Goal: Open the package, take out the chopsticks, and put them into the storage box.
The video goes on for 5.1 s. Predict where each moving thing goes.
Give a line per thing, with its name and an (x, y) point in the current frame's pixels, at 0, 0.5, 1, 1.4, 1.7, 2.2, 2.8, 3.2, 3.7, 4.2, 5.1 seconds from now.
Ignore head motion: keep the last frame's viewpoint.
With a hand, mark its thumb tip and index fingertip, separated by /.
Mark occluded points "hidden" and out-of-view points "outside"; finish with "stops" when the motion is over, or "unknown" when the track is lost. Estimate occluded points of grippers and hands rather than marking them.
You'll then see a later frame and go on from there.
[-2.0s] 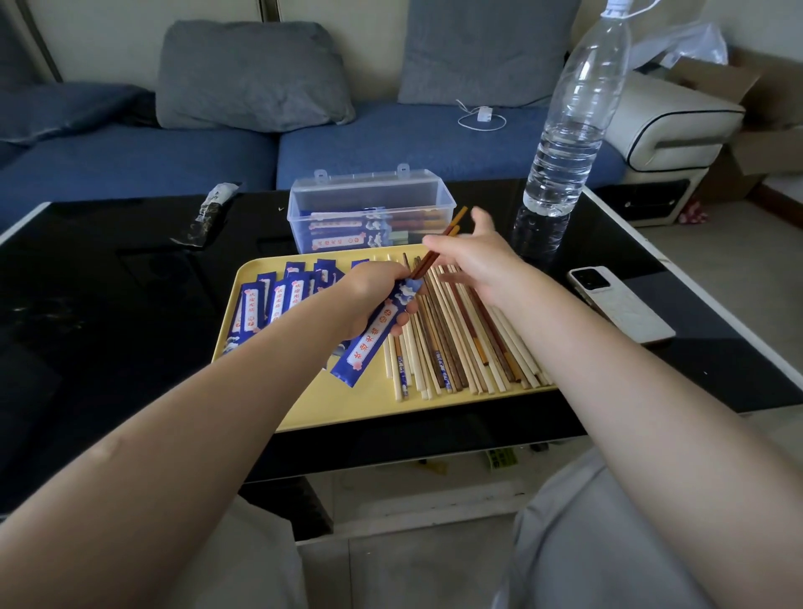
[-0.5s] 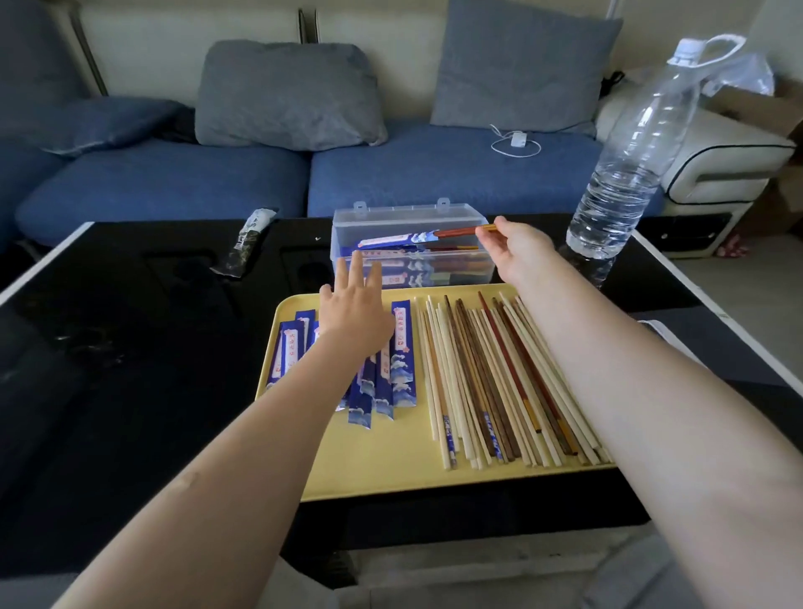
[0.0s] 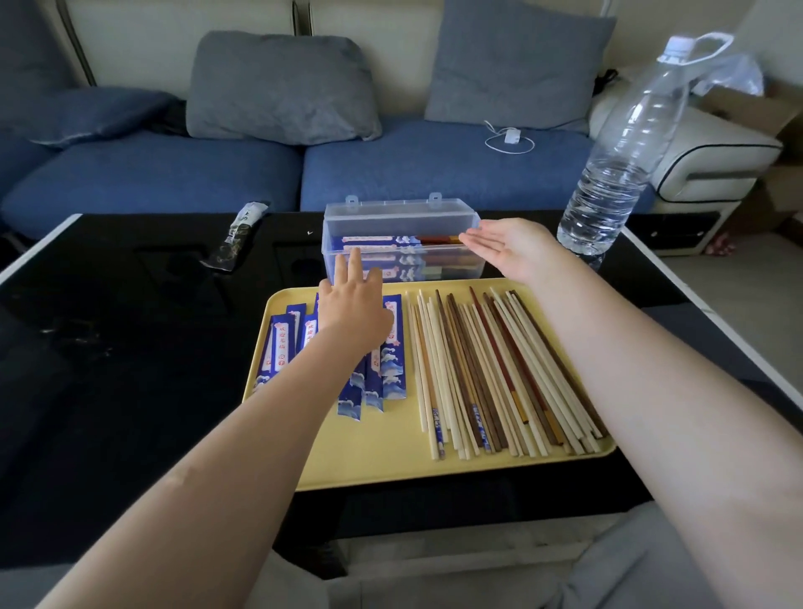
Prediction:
blue paper chopstick sleeve: (393, 348) (399, 357) (428, 308) (446, 302) (428, 314) (403, 362) (409, 355) (412, 355) (413, 364) (424, 351) (412, 364)
red-brown chopstick with yellow end: (499, 358) (499, 358) (499, 358) (499, 358) (499, 358) (499, 358) (485, 308) (510, 233) (543, 247) (475, 283) (422, 323)
left hand: (384, 306)/(376, 267) (405, 344)/(397, 331) (418, 289)/(432, 300) (471, 306)/(456, 273) (457, 316)/(432, 309) (447, 332)/(417, 341) (442, 323)/(430, 328) (427, 314)/(446, 335) (445, 321)/(458, 355) (463, 303)/(466, 329) (447, 329)/(437, 336)
right hand: (480, 230)/(476, 225) (466, 308)/(460, 315) (436, 335)/(436, 299) (469, 296)/(466, 300) (500, 301)/(495, 319) (496, 343)/(500, 334) (491, 306)/(489, 300) (511, 259)/(500, 262) (567, 245)/(544, 255) (472, 299)/(467, 306) (530, 348)/(530, 339)

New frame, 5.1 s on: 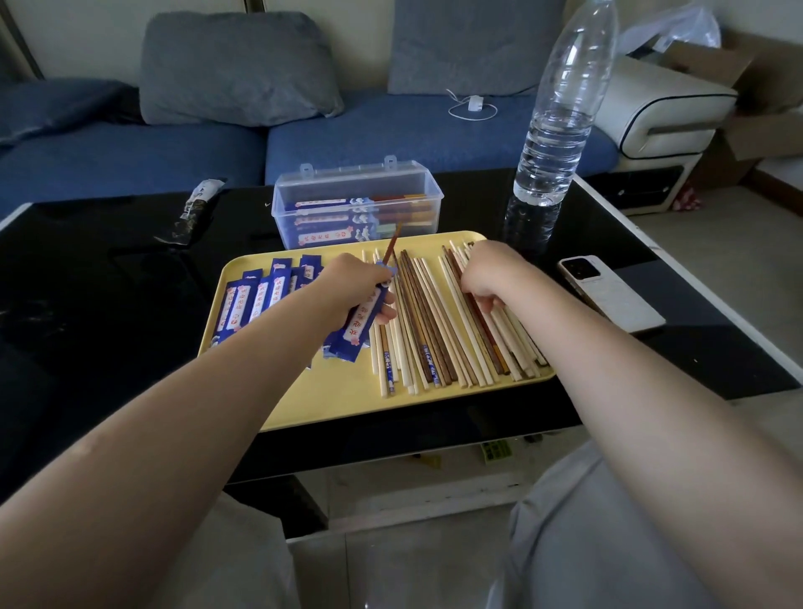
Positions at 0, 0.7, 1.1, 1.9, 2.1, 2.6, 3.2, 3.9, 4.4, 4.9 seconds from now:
blue paper chopstick sleeve: (364, 314) (364, 328) (366, 331) (367, 337) (367, 336) (369, 318) stops
red-brown chopstick with yellow end: (379, 280) (381, 283) (384, 285) (388, 288) (390, 288) (378, 270) (399, 272) (399, 267) (393, 269) (396, 274)
red-brown chopstick with yellow end: (483, 320) (483, 320) (483, 320) (483, 320) (481, 326) (442, 238) (484, 197) (420, 237) (397, 268) (399, 275)
left hand: (393, 274)/(386, 284) (391, 281)/(364, 290) (393, 282)/(367, 290) (397, 285)/(376, 294) (400, 286)/(377, 295) (391, 267)/(367, 278) (399, 271)/(403, 282) stops
right hand: (478, 290)/(480, 283) (464, 276)/(467, 267) (473, 278)/(472, 270) (461, 284)/(467, 264) (459, 281)/(468, 273) (444, 220)/(426, 216) (471, 202)/(456, 217) (403, 253)/(398, 267) (404, 250)/(400, 265) (436, 227)/(440, 212)

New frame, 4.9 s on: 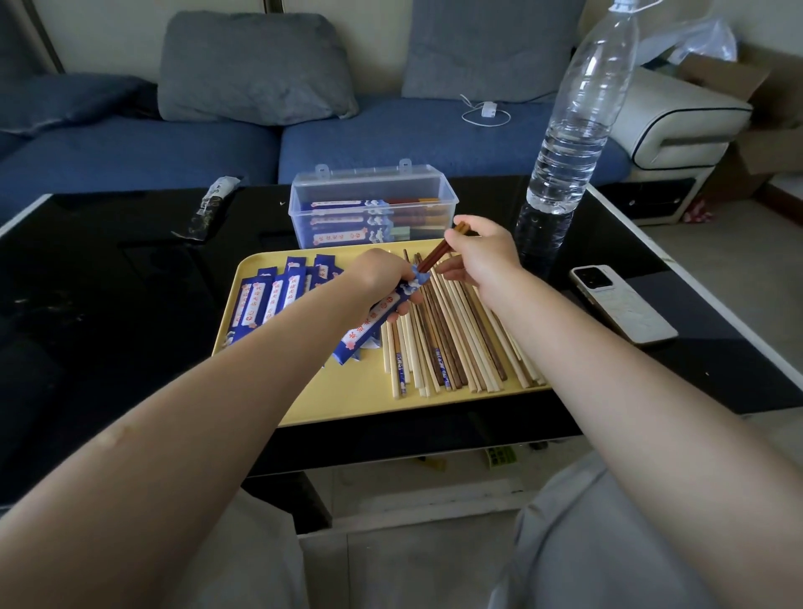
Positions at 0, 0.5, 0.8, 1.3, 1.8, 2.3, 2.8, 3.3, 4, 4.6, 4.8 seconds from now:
blue paper chopstick sleeve: (380, 314) (390, 240) (361, 195) (348, 204) stops
red-brown chopstick with yellow end: (412, 276) (413, 232) (402, 191) (384, 199) (384, 199) hidden hidden hidden hidden hidden hidden
red-brown chopstick with yellow end: (415, 278) (415, 234) (404, 192) (386, 202) (386, 202) hidden hidden hidden hidden hidden hidden
blue paper chopstick sleeve: hidden hidden (368, 310) (368, 310) (370, 321) (357, 263) (402, 258) (390, 302) (382, 312) (389, 291) (387, 297)
pale bamboo chopstick: hidden hidden hidden hidden hidden hidden hidden hidden (503, 318) (451, 262) (457, 192)
left hand: (408, 273)/(413, 285) (385, 226)/(370, 200) (346, 248)/(338, 196) (350, 274)/(346, 237) (371, 300)/(358, 282) (358, 255)/(364, 258) (412, 251)/(408, 217) (423, 283)/(400, 286) (418, 286)/(394, 295) (414, 263)/(400, 281) (416, 278)/(408, 275)
right hand: (452, 231)/(456, 217) (467, 214)/(460, 215) (460, 181)/(462, 181) (429, 186)/(430, 184) (423, 249)/(412, 255) (410, 258)/(406, 267) (439, 250)/(438, 252) (510, 276)/(511, 275) (480, 292)/(492, 284) (464, 240)/(448, 234) (460, 223)/(452, 218)

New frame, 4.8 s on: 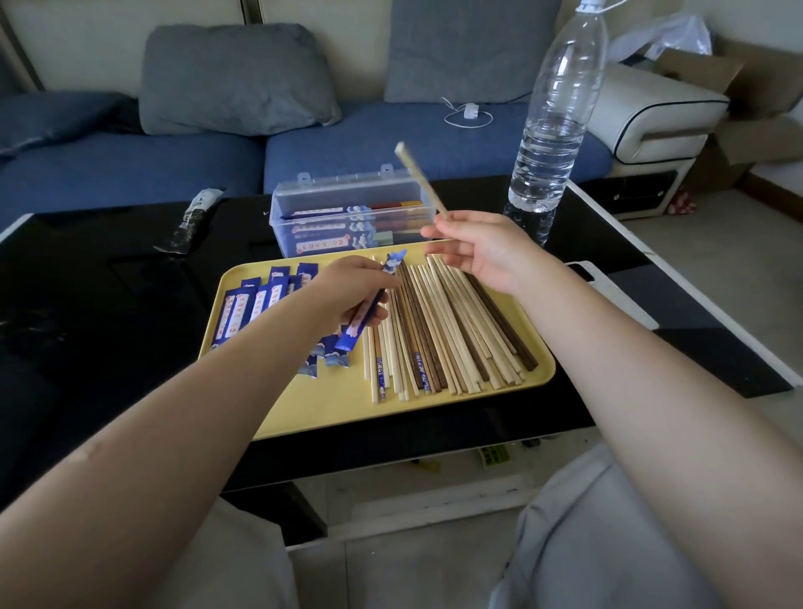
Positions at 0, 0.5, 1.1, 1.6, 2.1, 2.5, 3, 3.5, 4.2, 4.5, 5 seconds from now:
blue paper chopstick sleeve: (369, 303) (374, 317) (376, 319) (377, 320) (374, 338) (376, 340) (377, 336) (368, 326) (356, 331) (370, 324) (373, 315)
pale bamboo chopstick: (433, 196) (477, 208) (426, 264) (402, 284) (390, 299) (391, 297) (388, 294) (382, 284) (382, 290) (398, 283) (400, 272)
pale bamboo chopstick: hidden hidden hidden hidden (460, 322) (449, 313) (430, 265) (441, 217) (471, 225) (469, 226) (412, 260)
left hand: (397, 282)/(389, 279) (410, 283)/(410, 308) (411, 284)/(406, 303) (411, 279)/(409, 296) (400, 297)/(380, 305) (399, 297)/(379, 305) (397, 293)/(377, 302) (391, 285)/(377, 296) (384, 292)/(382, 304) (396, 285)/(396, 298) (400, 267)/(400, 277)
right hand: (438, 226)/(430, 221) (460, 214)/(448, 228) (441, 234)/(434, 247) (413, 258)/(413, 269) (446, 300)/(456, 291) (432, 290)/(447, 293) (432, 269)/(424, 255) (441, 228)/(441, 213) (470, 224)/(455, 222) (463, 231)/(448, 231) (406, 256)/(395, 264)

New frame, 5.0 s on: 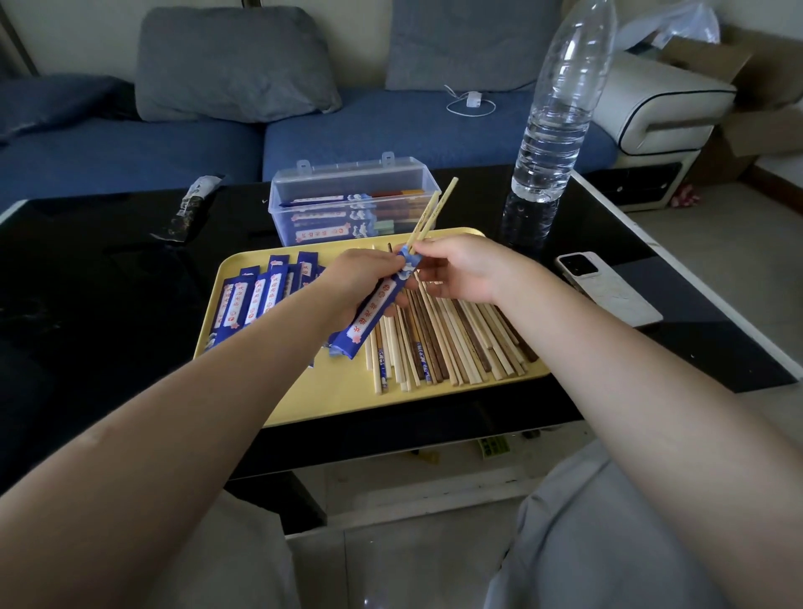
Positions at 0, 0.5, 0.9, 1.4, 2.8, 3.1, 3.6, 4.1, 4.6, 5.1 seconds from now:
blue paper chopstick sleeve: (374, 305) (375, 304) (373, 304) (365, 268) (327, 212) stops
pale bamboo chopstick: (401, 261) (403, 260) (405, 266) (395, 250) (373, 206) (373, 206) hidden hidden hidden hidden
pale bamboo chopstick: (414, 249) (409, 261) (408, 268) (398, 252) (376, 209) (376, 209) hidden hidden hidden hidden
blue paper chopstick sleeve: hidden hidden hidden (341, 315) (341, 315) (338, 316) (369, 259) (396, 242) (381, 264) (370, 304)
left hand: (402, 256)/(401, 266) (405, 255)/(405, 269) (405, 258)/(408, 274) (388, 242)/(389, 258) (354, 291)/(336, 280) (355, 308)/(346, 283) (363, 244)/(369, 238) (409, 244)/(410, 220) (396, 247)/(396, 266) (386, 265)/(389, 283)
right hand: (408, 244)/(396, 254) (413, 236)/(407, 250) (426, 229)/(420, 240) (449, 218)/(441, 219) (409, 215)/(413, 215) (404, 258)/(404, 261) (392, 253)/(392, 272) (422, 245)/(414, 249) (458, 259)/(461, 271) (458, 284)/(468, 276)

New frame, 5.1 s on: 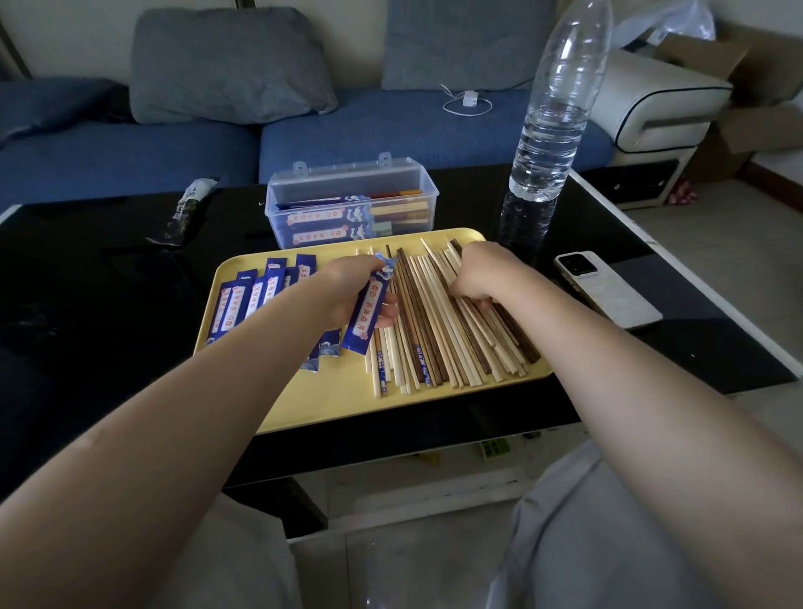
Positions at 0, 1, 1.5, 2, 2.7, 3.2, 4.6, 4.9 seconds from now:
blue paper chopstick sleeve: (369, 306) (359, 313) (356, 317) (357, 313) (376, 308) (372, 313) stops
pale bamboo chopstick: (459, 299) (417, 199) (459, 220) (483, 219) (407, 265) (394, 275) (382, 267) (383, 271)
pale bamboo chopstick: hidden hidden hidden hidden hidden hidden (423, 214) (451, 223)
left hand: (385, 267)/(388, 285) (376, 266)/(388, 296) (383, 268)/(394, 310) (383, 261)/(391, 307) (403, 272)/(401, 287) (398, 274)/(399, 289) (387, 270)/(385, 281) (389, 274)/(385, 284)
right hand: (457, 285)/(467, 277) (427, 212)/(425, 204) (465, 203)/(463, 206) (495, 204)/(491, 211) (424, 225)/(422, 246) (456, 261)/(458, 274) (435, 230)/(433, 218) (444, 223)/(445, 234)

